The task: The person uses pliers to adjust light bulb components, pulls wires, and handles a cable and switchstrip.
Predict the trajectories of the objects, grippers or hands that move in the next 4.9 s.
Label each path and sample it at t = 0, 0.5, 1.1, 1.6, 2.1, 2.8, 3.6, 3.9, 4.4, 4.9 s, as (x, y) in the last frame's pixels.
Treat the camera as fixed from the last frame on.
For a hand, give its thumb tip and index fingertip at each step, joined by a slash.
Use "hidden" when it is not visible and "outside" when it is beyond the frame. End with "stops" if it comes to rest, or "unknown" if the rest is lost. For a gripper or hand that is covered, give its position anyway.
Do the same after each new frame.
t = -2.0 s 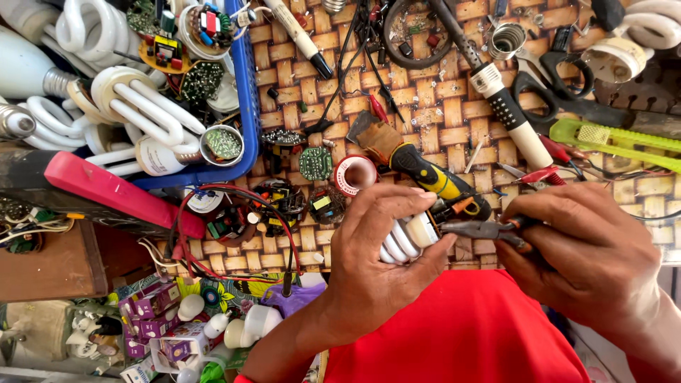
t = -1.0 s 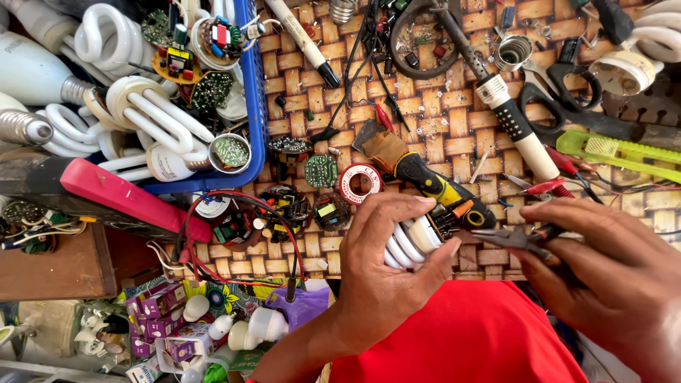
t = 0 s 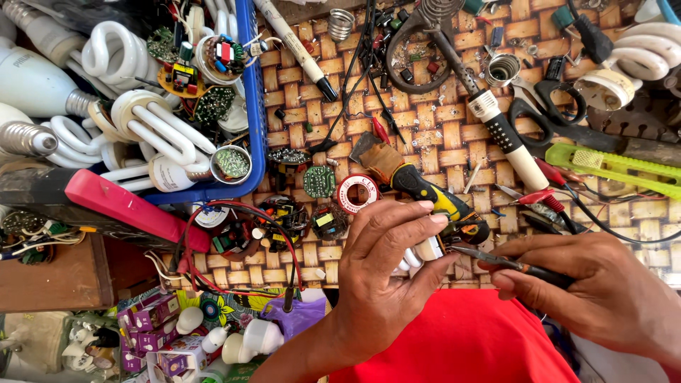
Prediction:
needle-nose pliers: (500, 263) (506, 267) (500, 262) (493, 255) (500, 259) (509, 256) (518, 232) (521, 247) (510, 253) (506, 254)
white spiral bulb with open base: (419, 253) (417, 255) (417, 258) (413, 248) (408, 242) (403, 235) (430, 248) (414, 238) (415, 245) (419, 245)
small circuit board with orange capacitor: (455, 231) (460, 237) (448, 226) (445, 219) (442, 216) (442, 214) (464, 227) (454, 218) (456, 223) (460, 226)
left hand: (458, 255)/(440, 221) (462, 267)/(443, 225) (452, 246)/(426, 218) (448, 243)/(424, 211) (446, 238)/(421, 205) (447, 240)/(424, 202) (472, 269)/(450, 217) (451, 253)/(421, 192) (458, 251)/(434, 207) (460, 255)/(439, 210)
right hand: (508, 286)/(498, 269) (510, 288)/(515, 291) (500, 280)/(509, 281) (497, 267)/(524, 281) (499, 274)/(530, 283) (506, 263)/(529, 273) (494, 254)/(491, 239) (523, 265)/(544, 277) (518, 270)/(533, 270) (510, 277)/(539, 279)

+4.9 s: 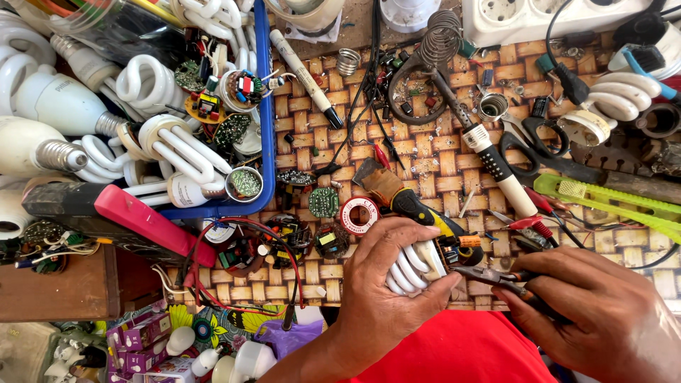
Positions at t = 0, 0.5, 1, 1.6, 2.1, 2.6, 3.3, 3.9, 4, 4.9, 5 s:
left hand: (454, 276)/(435, 234) (453, 276)/(433, 233) (453, 277)/(432, 234) (451, 277)/(429, 236) (450, 280)/(432, 237) (444, 278)/(425, 234) (442, 276)/(423, 236) (451, 279)/(426, 237) (448, 279)/(424, 240) (445, 281)/(425, 238) (451, 290)/(434, 245)
right hand: (502, 300)/(529, 302) (506, 298)/(528, 304) (508, 300)/(526, 302) (498, 298)/(529, 304) (500, 297)/(529, 302) (503, 286)/(535, 297) (490, 292)/(514, 298) (492, 290)/(520, 307) (487, 289)/(519, 303) (493, 287)/(522, 294) (497, 280)/(526, 290)

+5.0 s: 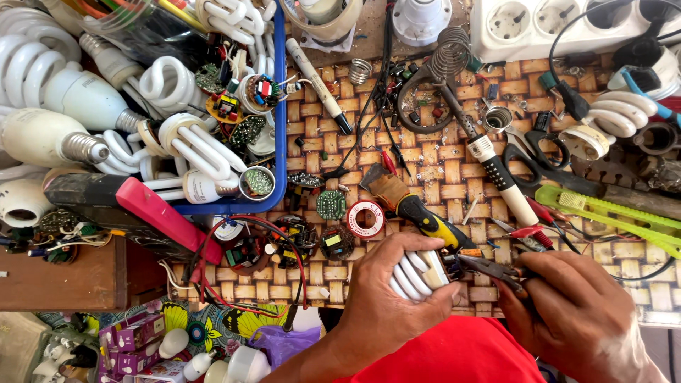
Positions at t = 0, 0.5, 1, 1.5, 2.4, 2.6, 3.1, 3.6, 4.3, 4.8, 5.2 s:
needle-nose pliers: (502, 273) (520, 291) (505, 299) (505, 301) (507, 303) (507, 302) (498, 292) (503, 304) (493, 304) (496, 292) (550, 270)
white spiral bulb with open base: (419, 273) (418, 272) (417, 271) (420, 276) (414, 283) (413, 282) (408, 281) (405, 287) (412, 279) (431, 285) (446, 269)
small circuit board with orange capacitor: (455, 261) (458, 263) (460, 268) (464, 271) (463, 275) (462, 274) (452, 260) (457, 271) (451, 256) (455, 256) (442, 233)
left hand: (454, 292)/(439, 247) (462, 293)/(440, 249) (459, 297)/(440, 251) (459, 299)/(443, 254) (457, 302)/(443, 259) (455, 303)/(442, 259) (448, 288)/(432, 248) (450, 296)/(441, 259) (447, 279)/(427, 239) (455, 279)/(434, 241) (446, 261)/(425, 226)
right hand: (499, 285)/(527, 295) (515, 305)/(535, 308) (505, 311)/(525, 307) (508, 311)/(535, 310) (522, 317)/(541, 310) (521, 309)/(541, 310) (507, 304)/(538, 311) (504, 316)/(535, 353) (510, 314)/(564, 357) (515, 303)/(563, 352) (546, 295)/(557, 305)

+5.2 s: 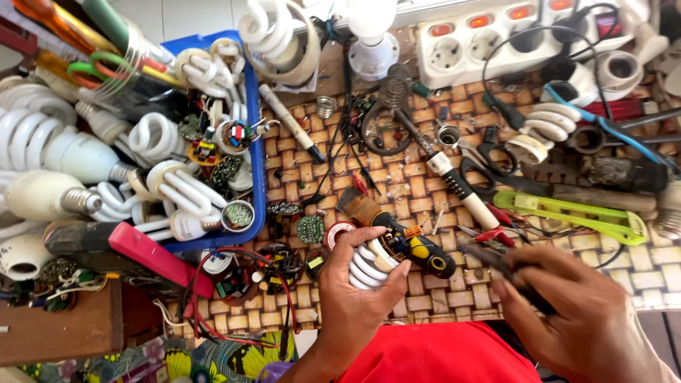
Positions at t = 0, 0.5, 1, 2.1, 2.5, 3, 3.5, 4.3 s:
needle-nose pliers: (500, 264) (506, 239) stops
white spiral bulb with open base: (371, 264) (419, 256) (462, 254) outside (677, 136) outside stops
small circuit board with orange capacitor: (400, 240) (459, 243) (547, 217) (617, 252) stops
left hand: (407, 266)/(385, 236) (464, 269)/(449, 231) (512, 270)/(492, 229) (626, 193)/(624, 177) outside/(671, 178) (642, 194)/(673, 186) outside outside
right hand: (498, 287)/(510, 295) (510, 264)/(515, 222) (589, 230)/(583, 218) outside outside outside outside outside

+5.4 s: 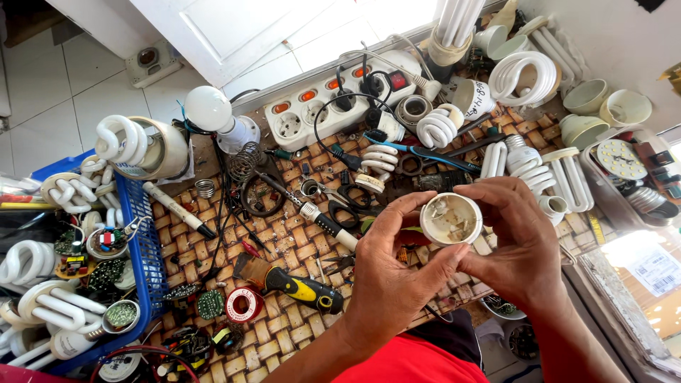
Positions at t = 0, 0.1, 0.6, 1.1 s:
white spiral bulb with wide cream base: (450, 219) (441, 222) (388, 243) (350, 260)
left hand: (462, 246)/(437, 197) (452, 247)/(429, 200) (403, 265)/(386, 216) (379, 283)/(346, 237)
right hand: (444, 251)/(461, 194) (443, 254)/(455, 196) (436, 255)/(420, 226) (413, 272)/(408, 258)

